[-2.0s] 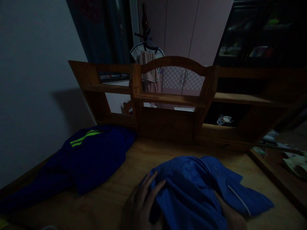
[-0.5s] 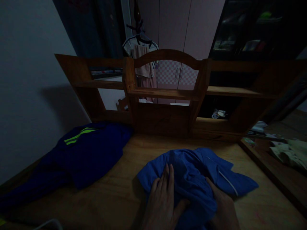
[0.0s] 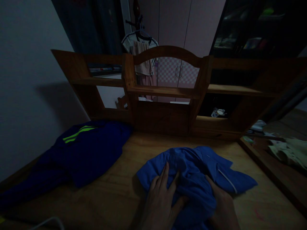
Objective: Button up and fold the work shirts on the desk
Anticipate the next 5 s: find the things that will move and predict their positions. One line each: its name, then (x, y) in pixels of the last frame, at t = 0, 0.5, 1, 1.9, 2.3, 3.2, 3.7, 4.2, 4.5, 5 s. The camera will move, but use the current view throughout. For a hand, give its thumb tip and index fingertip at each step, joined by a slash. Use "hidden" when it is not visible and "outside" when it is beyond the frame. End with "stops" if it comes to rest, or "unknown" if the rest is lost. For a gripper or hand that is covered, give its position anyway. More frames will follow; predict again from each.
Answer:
left hand: (182, 198)/(180, 171) (182, 197)/(182, 172) (182, 197)/(183, 176) (183, 196)/(175, 179) stops

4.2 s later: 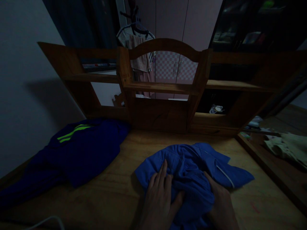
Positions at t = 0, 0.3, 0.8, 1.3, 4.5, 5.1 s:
light blue work shirt with white piping: (189, 178) (190, 178) (189, 178) (190, 177) (23, 182) (23, 182)
dark blue work shirt with neon stripes: (80, 153) (80, 153) (80, 153) (80, 153) hidden (227, 161)
right hand: (201, 188)/(201, 172) (201, 189)/(200, 172) (201, 188)/(201, 172) (201, 188)/(201, 172) (125, 118)/(124, 114) unknown

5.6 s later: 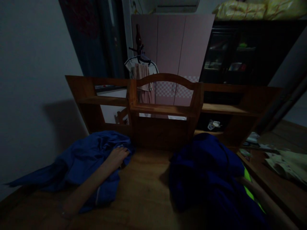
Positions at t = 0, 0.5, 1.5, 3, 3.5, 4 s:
light blue work shirt with white piping: (89, 165) (27, 214) stops
dark blue work shirt with neon stripes: (199, 192) (180, 201) (168, 183) hidden outside (177, 222)
left hand: (126, 155)/(130, 156) (152, 196)/(155, 172) (100, 109)/(54, 68) unknown

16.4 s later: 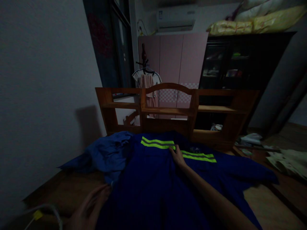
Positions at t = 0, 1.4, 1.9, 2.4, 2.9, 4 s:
dark blue work shirt with neon stripes: (168, 185) (166, 180) (168, 180) (164, 179) (163, 176) (165, 181)
left hand: (112, 185)/(113, 176) (122, 140)/(123, 141) (133, 144)/(129, 133) unknown
right hand: (170, 148)/(172, 147) (171, 149)/(172, 148) (175, 146)/(173, 148) (172, 148)/(170, 149) (168, 153)/(168, 148) (179, 152)/(176, 143)

